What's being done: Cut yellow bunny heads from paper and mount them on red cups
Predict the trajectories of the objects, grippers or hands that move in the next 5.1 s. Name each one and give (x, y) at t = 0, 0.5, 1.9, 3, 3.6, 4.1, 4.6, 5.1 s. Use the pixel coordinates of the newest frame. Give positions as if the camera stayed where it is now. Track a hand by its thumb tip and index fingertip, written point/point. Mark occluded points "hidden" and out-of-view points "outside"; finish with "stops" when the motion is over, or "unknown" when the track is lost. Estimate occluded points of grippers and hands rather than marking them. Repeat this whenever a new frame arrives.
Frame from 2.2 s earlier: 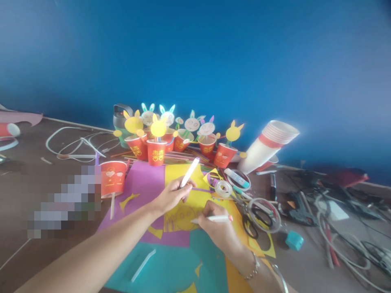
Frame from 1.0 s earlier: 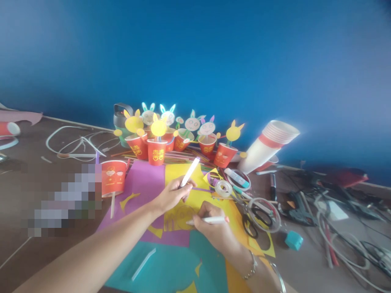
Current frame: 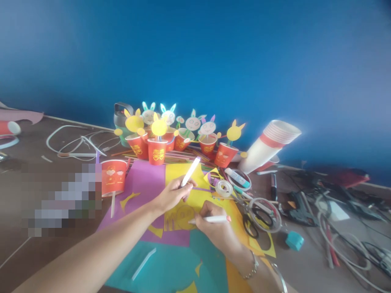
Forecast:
white marker with pink end: (211, 219) (211, 219) (224, 210) (210, 218) (209, 218) (208, 219) (209, 219) (211, 216)
left hand: (194, 185)/(196, 187) (194, 184)/(196, 187) (192, 182)/(188, 186) stops
right hand: (195, 215)/(204, 220) (197, 215)/(205, 221) (209, 199)/(211, 209) (194, 212)/(202, 220) (193, 214)/(201, 220) (193, 215)/(201, 222) (194, 215)/(202, 222) (195, 211)/(204, 218)

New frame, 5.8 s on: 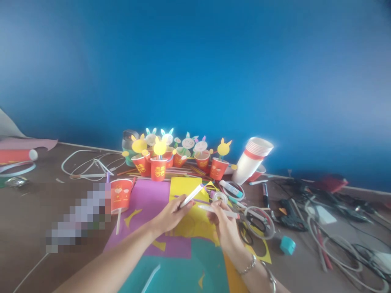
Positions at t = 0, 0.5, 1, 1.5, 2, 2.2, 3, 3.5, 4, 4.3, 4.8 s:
white marker with purple end: (191, 195) (189, 192) (188, 192) (190, 195) (194, 201) (199, 206) (204, 208) (224, 190) stops
white marker with pink end: (218, 211) (208, 224) (207, 225) (217, 213) (214, 214) (218, 216) (219, 215) (232, 195) (236, 201) stops
left hand: (194, 204)/(189, 210) (190, 200)/(187, 207) (190, 200)/(188, 207) (193, 201)/(188, 209) (196, 207)/(194, 213) (197, 212)/(192, 221) (201, 217)/(207, 215) (190, 223)/(199, 210) (179, 206)/(190, 202) (185, 211)/(193, 211) (180, 208)/(191, 208)
right hand: (212, 202)/(215, 212) (197, 218)/(206, 228) (198, 222)/(205, 228) (210, 204)/(215, 216) (206, 206)/(210, 215) (205, 208)/(210, 216) (205, 213)/(204, 221) (229, 193)/(224, 192) (238, 194)/(241, 190) (247, 201)/(242, 202) (252, 222)/(243, 214)

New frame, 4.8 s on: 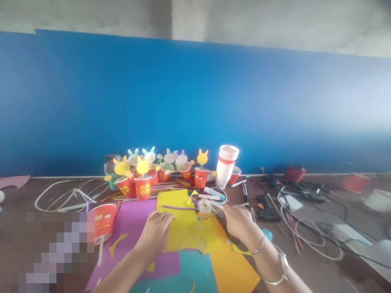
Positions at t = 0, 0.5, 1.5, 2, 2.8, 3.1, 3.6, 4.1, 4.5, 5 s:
white marker with orange end: hidden (218, 204) (194, 217) (199, 223) (191, 224) stops
left hand: (166, 223)/(177, 220) (167, 223)/(179, 220) (181, 228)/(185, 211) (183, 230)/(189, 233) (170, 209)/(174, 211) stops
right hand: (233, 222)/(226, 217) (224, 201)/(222, 201) (193, 217)/(191, 220) (183, 216)/(189, 228) (182, 221)/(189, 227) stops

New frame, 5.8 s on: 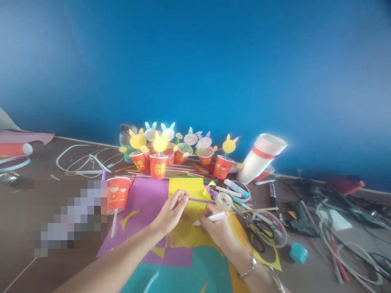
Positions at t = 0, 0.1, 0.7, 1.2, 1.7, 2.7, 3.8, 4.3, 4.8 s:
white marker with orange end: (211, 218) (213, 217) (212, 220) (218, 214) (205, 223) (205, 222) (203, 223) stops
right hand: (201, 215)/(209, 222) (202, 215)/(209, 221) (202, 218)/(209, 222) (206, 204)/(210, 216) (193, 219)/(203, 225) (193, 218)/(201, 224) (190, 221)/(198, 228) (191, 219)/(199, 226) (188, 223)/(196, 228)

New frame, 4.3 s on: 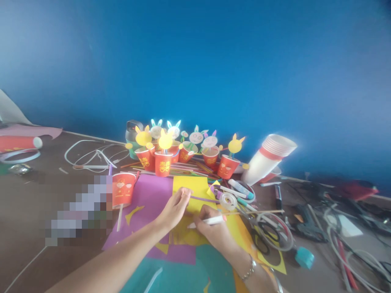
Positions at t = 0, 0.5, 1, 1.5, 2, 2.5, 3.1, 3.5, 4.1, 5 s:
white marker with orange end: (208, 221) (206, 223) (223, 209) (225, 208) (227, 208) (227, 214) (220, 232) (238, 255) (250, 200) (255, 206)
yellow paper sheet with bunny drawing: (192, 212) (192, 212) (192, 212) (192, 212) (192, 212) (192, 212) (192, 212) (192, 212) (192, 212) (200, 214)
black-handled scissors: (263, 238) (263, 238) (263, 238) (263, 238) (263, 238) (263, 238) (263, 238) (263, 238) (263, 238) (255, 226)
left hand: (189, 191)/(192, 197) (189, 191)/(192, 198) (189, 190)/(192, 198) (187, 190)/(190, 198) (190, 200)/(196, 192) (187, 200)/(193, 185) (199, 209)/(210, 199) (224, 225)/(226, 196) (188, 200)/(191, 197) (183, 202)/(174, 180)
right hand: (195, 217)/(203, 224) (193, 221)/(200, 227) (212, 200)/(217, 209) (216, 195)/(218, 206) (216, 197)/(221, 210) (216, 202)/(221, 212) (200, 219)/(204, 230) (212, 230)/(218, 243) (258, 204)/(249, 200) (267, 238)/(256, 227)

